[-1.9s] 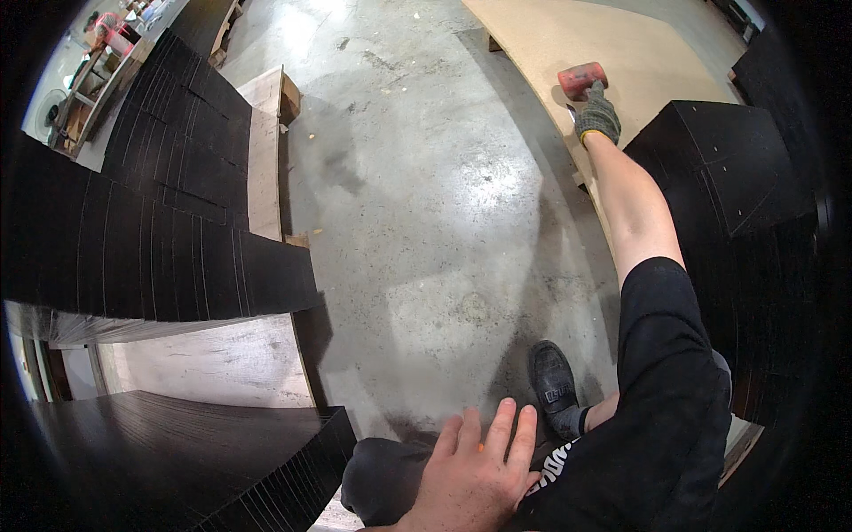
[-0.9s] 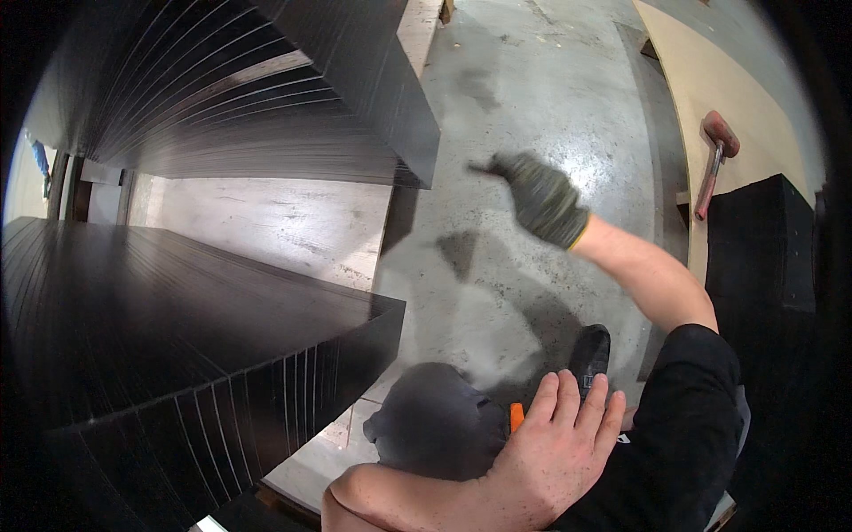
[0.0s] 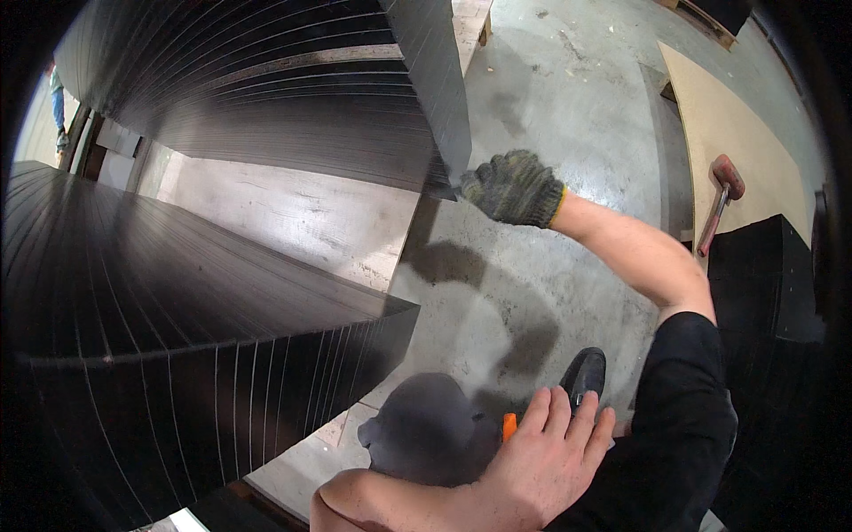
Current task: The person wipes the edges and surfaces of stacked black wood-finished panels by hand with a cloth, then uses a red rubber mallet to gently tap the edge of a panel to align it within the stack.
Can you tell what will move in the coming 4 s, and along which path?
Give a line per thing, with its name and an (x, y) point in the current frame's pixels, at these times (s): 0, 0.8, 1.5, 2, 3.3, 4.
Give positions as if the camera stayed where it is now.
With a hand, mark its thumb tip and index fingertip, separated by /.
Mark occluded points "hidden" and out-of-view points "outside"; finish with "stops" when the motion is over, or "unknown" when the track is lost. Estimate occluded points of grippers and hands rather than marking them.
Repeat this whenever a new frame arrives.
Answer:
metal scraper knife with taped handle: (459, 189) (454, 203) (458, 105) hidden hidden (451, 211)
right hand: (480, 189)/(475, 178) (483, 209)/(466, 198) (479, 123)/(444, 105) (470, 113)/(441, 90) (486, 126)/(469, 107) (478, 203)/(457, 186)

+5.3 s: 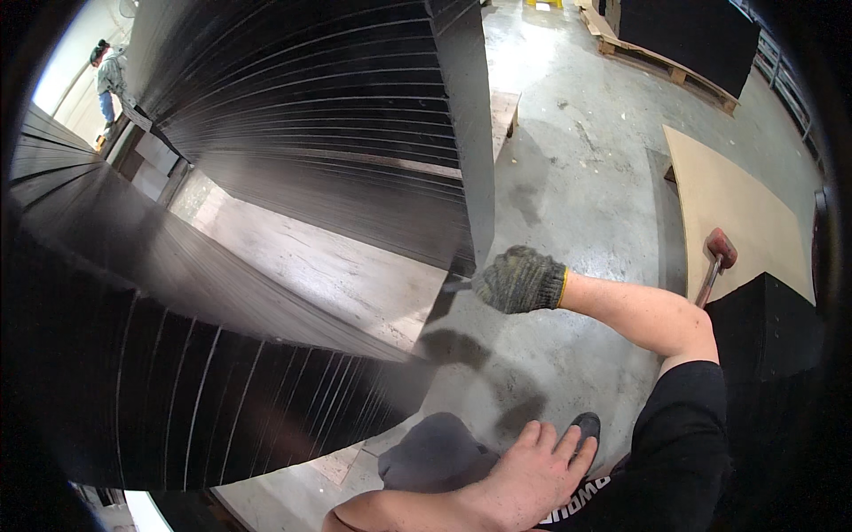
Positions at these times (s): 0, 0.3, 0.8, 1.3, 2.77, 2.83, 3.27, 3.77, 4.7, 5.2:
metal scraper knife with taped handle: (466, 285) (469, 280) (472, 274) (476, 221) hidden hidden (445, 273) (489, 277) (536, 454) (491, 453)
left hand: (568, 490)/(592, 439) (568, 483)/(588, 441) (577, 484)/(596, 443) (580, 488)/(598, 450) (580, 479)/(597, 442) (581, 478)/(597, 441) (574, 479)/(592, 439) (576, 417)/(543, 335) (544, 429)/(570, 376) (470, 429)/(514, 389)
right hand: (494, 288)/(491, 279) (493, 203)/(471, 180) (494, 263)/(488, 259) (487, 234)/(481, 221) (498, 200)/(484, 181) (489, 229)/(482, 213) (483, 260)/(472, 245) (519, 283)/(502, 256) (491, 315)/(472, 306) (418, 212)/(490, 160)

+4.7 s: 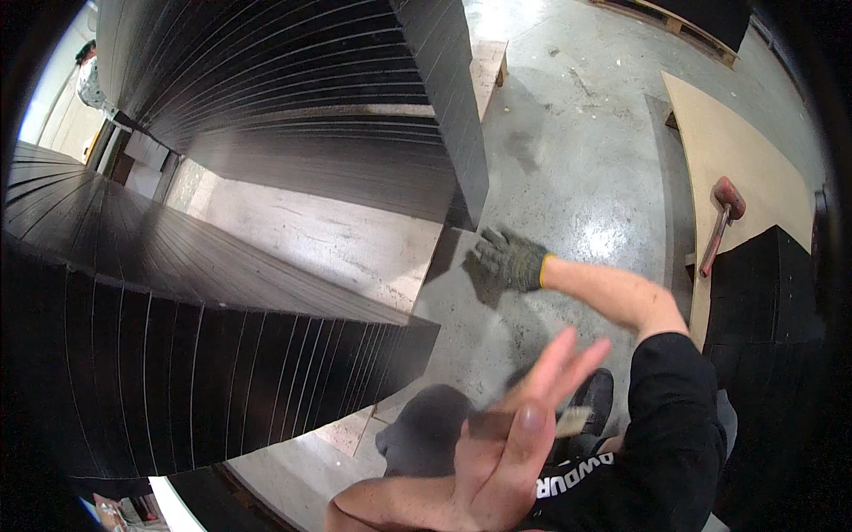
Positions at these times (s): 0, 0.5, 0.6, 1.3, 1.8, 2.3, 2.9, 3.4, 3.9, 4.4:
metal scraper knife with taped handle: (530, 424) (479, 423) (489, 428) (547, 440) (444, 412) (409, 319) (457, 230) (438, 215) (464, 209) (451, 169)
left hand: (535, 398)/(569, 333) (449, 398)/(508, 348) (451, 398)/(509, 337) (537, 405)/(592, 390) (418, 394)/(450, 257) (557, 367)/(406, 276) (450, 473)/(308, 371) outside/(266, 492) (340, 482)/(288, 434) (350, 510)/(269, 443)
right hand: (493, 267)/(473, 258) (401, 164)/(470, 102) (443, 215)/(487, 174) (480, 240)/(485, 232) (458, 409)/(420, 363) (472, 327)/(459, 290) (481, 233)/(478, 229) (479, 203)/(460, 186) (488, 207)/(476, 194) (482, 182)/(458, 162)

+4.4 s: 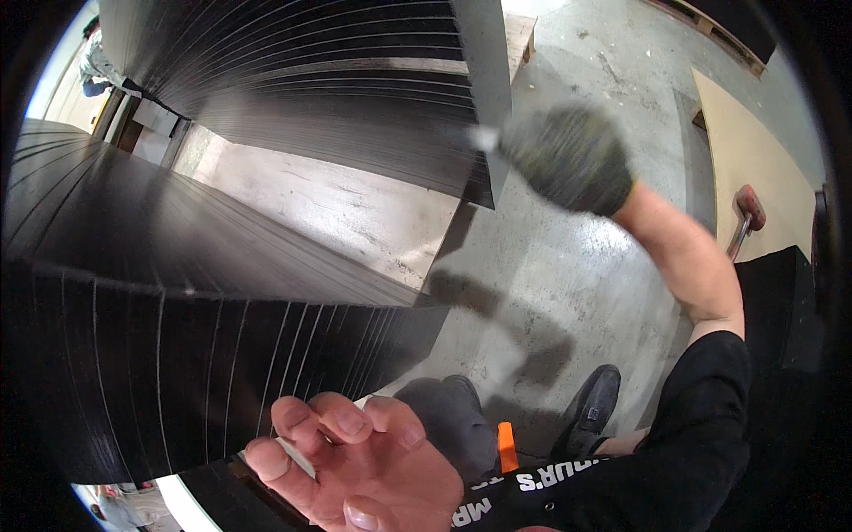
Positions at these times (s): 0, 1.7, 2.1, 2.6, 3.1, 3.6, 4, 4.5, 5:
metal scraper knife with taped handle: (490, 140) hidden hidden (460, 218) (465, 421) (486, 497) (496, 464) (525, 442) (525, 451)
left hand: (355, 530)/(265, 454) (440, 472)/(358, 418) (445, 468)/(378, 417) (455, 387)/(469, 296) (416, 404)/(494, 339) (465, 493)/(551, 411) (460, 454)/(536, 381) (504, 431)/(533, 377) (498, 459)/(546, 384)
right hand: (522, 158)/(499, 133) (505, 90)/(471, 53) outside (532, 218)/(482, 187) (549, 302)/(512, 168) (519, 238)/(502, 220) (392, 81)/outside (506, 244)/(527, 220) (486, 192)/(499, 174)

